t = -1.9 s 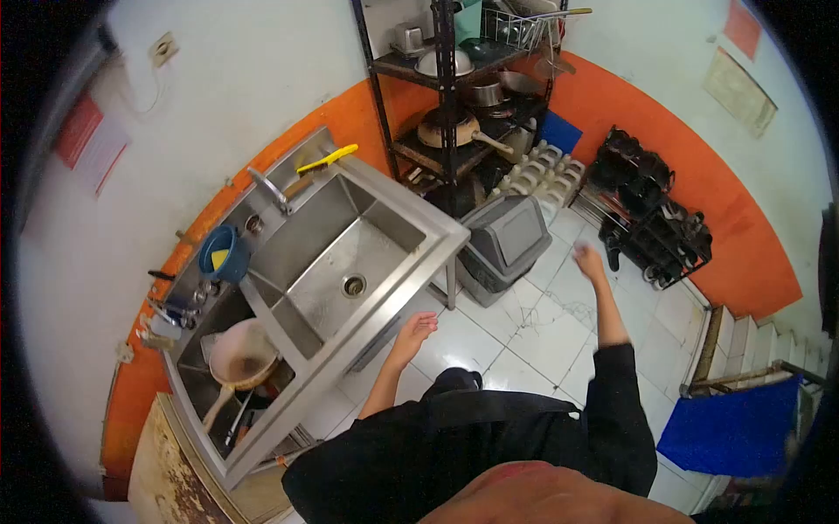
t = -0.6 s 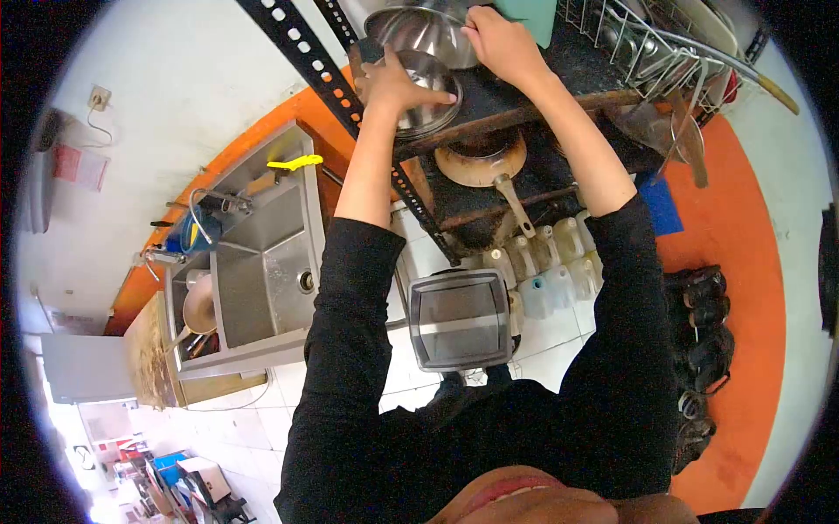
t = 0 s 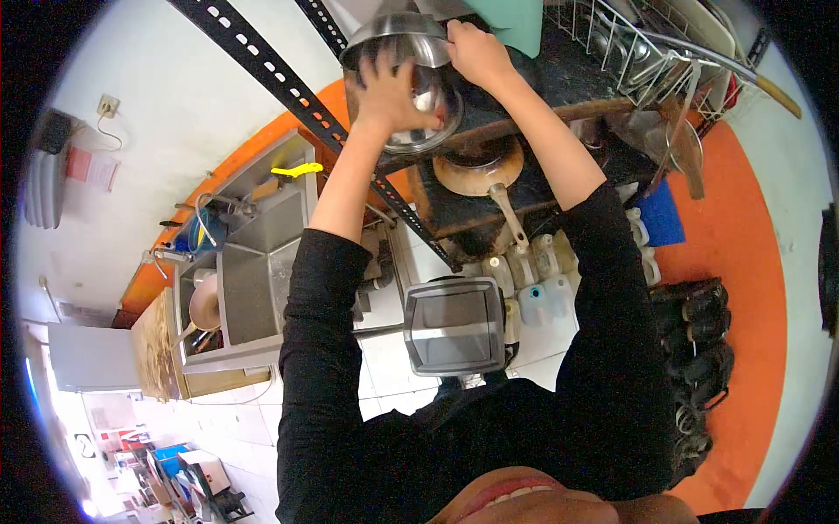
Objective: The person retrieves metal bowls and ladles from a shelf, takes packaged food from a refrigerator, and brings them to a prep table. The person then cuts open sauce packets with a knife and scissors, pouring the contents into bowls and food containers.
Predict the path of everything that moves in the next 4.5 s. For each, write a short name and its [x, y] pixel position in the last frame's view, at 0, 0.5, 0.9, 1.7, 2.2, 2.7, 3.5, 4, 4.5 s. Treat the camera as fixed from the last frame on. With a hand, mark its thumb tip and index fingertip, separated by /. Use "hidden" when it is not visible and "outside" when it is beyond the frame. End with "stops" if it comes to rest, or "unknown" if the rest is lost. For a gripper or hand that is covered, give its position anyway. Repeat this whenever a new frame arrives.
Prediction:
wide steel mixing bowl: [397, 39] [399, 66] [406, 70] [412, 88] [406, 87] [406, 77] [415, 45] outside [431, 94]
small steel bowl: [419, 115] [434, 121] [435, 125] [389, 143] [451, 150] [437, 145] [405, 128] [395, 114] [547, 231]
small steel bowl: [419, 105] [434, 114] [436, 118] [389, 136] [454, 144] [440, 138] [405, 119] [394, 102] [551, 225]
left hand: [432, 121]/[399, 59] [417, 147]/[453, 87] [411, 147]/[456, 92] [428, 174]/[472, 129] [427, 164]/[483, 117] [422, 139]/[487, 82] [389, 29]/outside outside [421, 119]/[410, 61]
right hand: [446, 40]/[454, 31] [463, 56]/[461, 47] [466, 83]/[468, 67] [440, 168]/[440, 158] [440, 162]/[464, 151] [444, 135]/[443, 126] [438, 124]/[435, 127] [426, 93]/[419, 86] [563, 213]/[547, 178]

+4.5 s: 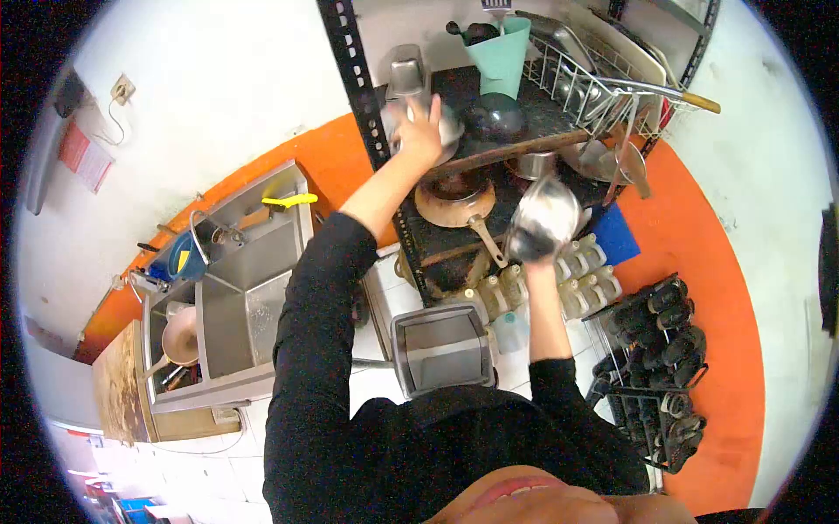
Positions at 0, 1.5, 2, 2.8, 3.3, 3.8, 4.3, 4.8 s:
small steel bowl: [543, 220] [362, 496] outside outside outside outside hidden hidden
small steel bowl: [545, 215] [373, 497] outside outside outside outside outside hidden
left hand: [435, 145]/[431, 98] [336, 513]/outside outside outside outside unknown
right hand: [554, 204]/[540, 181] outside [419, 341]/[429, 302] outside outside unknown

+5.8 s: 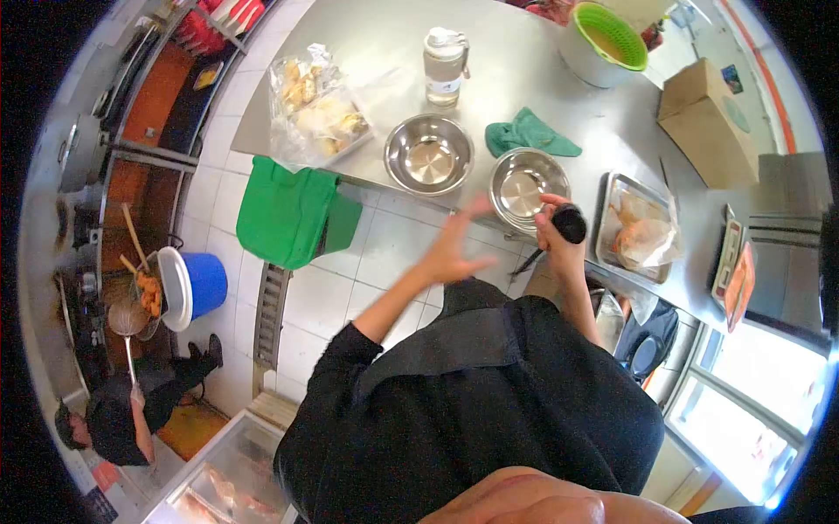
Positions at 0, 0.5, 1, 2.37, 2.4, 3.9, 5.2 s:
small black ladle: [553, 237] [456, 165] [422, 163] stops
small black ladle: [557, 240] [569, 211] hidden hidden hidden hidden hidden
black-framed glass refrigerator door: outside outside outside outside outside [306, 446] [306, 446]
plastic-covered pan of dark food: hidden hidden hidden hidden hidden [385, 499] [355, 487]
left hand: [493, 251]/[490, 202] [440, 199]/[440, 210] [351, 250]/[312, 235] outside outside [391, 501]/[392, 502] [386, 509]/[385, 507]
right hand: [536, 218]/[544, 194] [563, 190]/[551, 169] [469, 186]/[470, 147] [384, 516]/[372, 520] outside [292, 390]/[294, 381] [362, 461]/[358, 451]

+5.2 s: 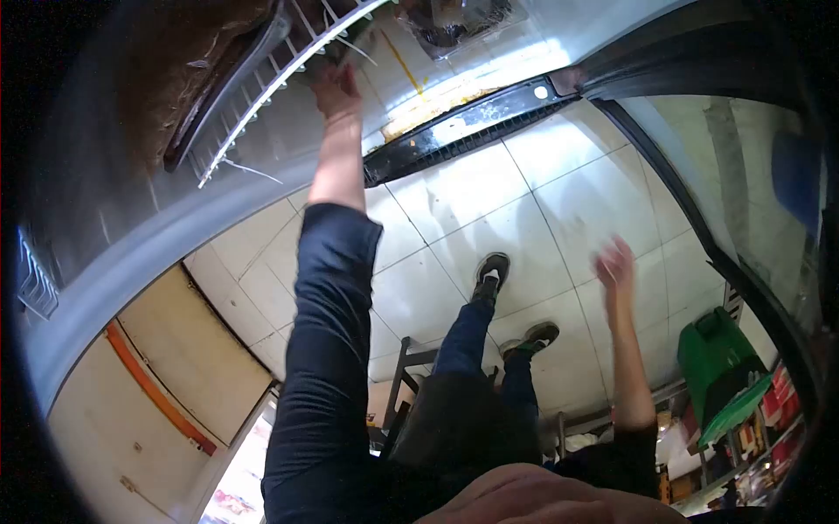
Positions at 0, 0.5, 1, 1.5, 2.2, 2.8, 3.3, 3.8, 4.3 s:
square steel pan of sauce packets: [321, 46] [387, 201] [401, 309] [445, 366] outside outside outside outside outside
plastic-covered pan of dark food: [456, 20] [463, 27] [352, 71] hidden hidden hidden hidden hidden hidden
clear plastic wrap: hidden [386, 199] [400, 307] [443, 365] outside outside outside outside outside
left hand: [318, 61]/[326, 59] [370, 244]/[364, 233] [387, 336]/[386, 331] [418, 404]/[421, 401] [686, 509]/[708, 497] unknown
right hand: [603, 254]/[612, 236] [483, 17]/[478, 19] [378, 77]/[395, 62] [492, 353]/[487, 326] outside outside outside outside outside

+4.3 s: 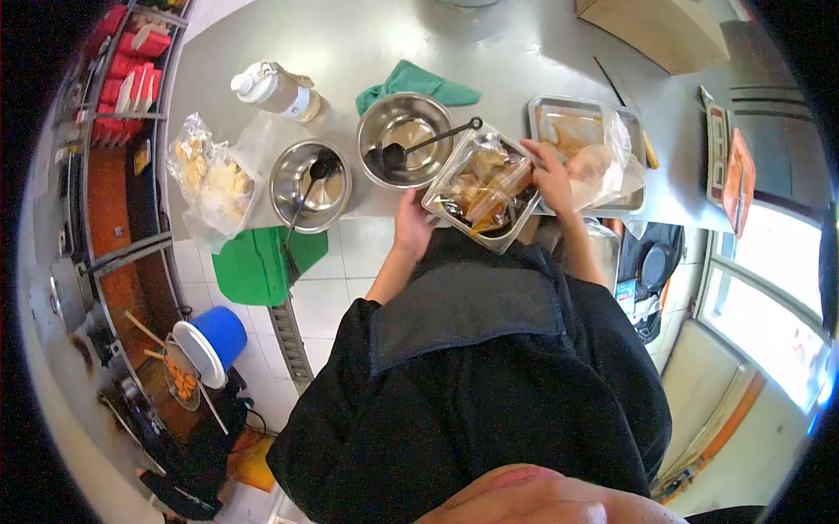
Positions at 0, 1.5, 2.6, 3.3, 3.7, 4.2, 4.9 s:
clear plastic wrap: [486, 183] [484, 179] [486, 177] [496, 166] [495, 172] [494, 169] [512, 134]
left hand: [413, 184]/[428, 180] [442, 218]/[409, 211] [438, 225]/[434, 215] [444, 202]/[443, 184] [450, 210]/[449, 182] [454, 212]/[458, 183] [464, 143]/[463, 118]
right hand: [534, 167]/[528, 139] [527, 129]/[530, 143] [499, 236]/[489, 232] [517, 239]/[515, 234] [499, 242]/[517, 239] [511, 245]/[519, 237] [565, 171]/[565, 160]

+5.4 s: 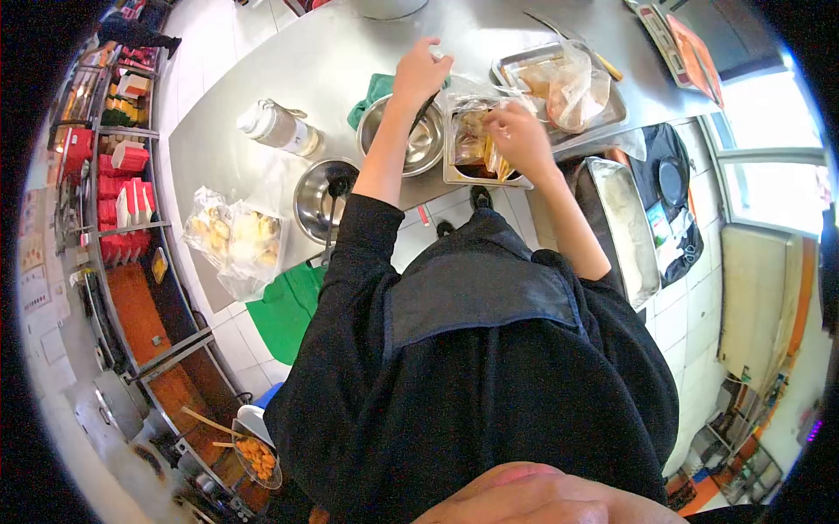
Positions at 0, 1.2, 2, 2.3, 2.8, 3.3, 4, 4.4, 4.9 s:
clear packet of dark brown sauce: [471, 138] [473, 140] [484, 108] [489, 77] outside outside [484, 2] [473, 38] [471, 38]
left hand: [451, 56]/[435, 39] [462, 191]/[426, 164] [469, 110]/[459, 109] [478, 57]/[469, 52] outside unknown
right hand: [501, 123]/[494, 109] [473, 107]/[466, 101] [492, 77]/[490, 73] [526, 35]/[520, 31] outside unknown

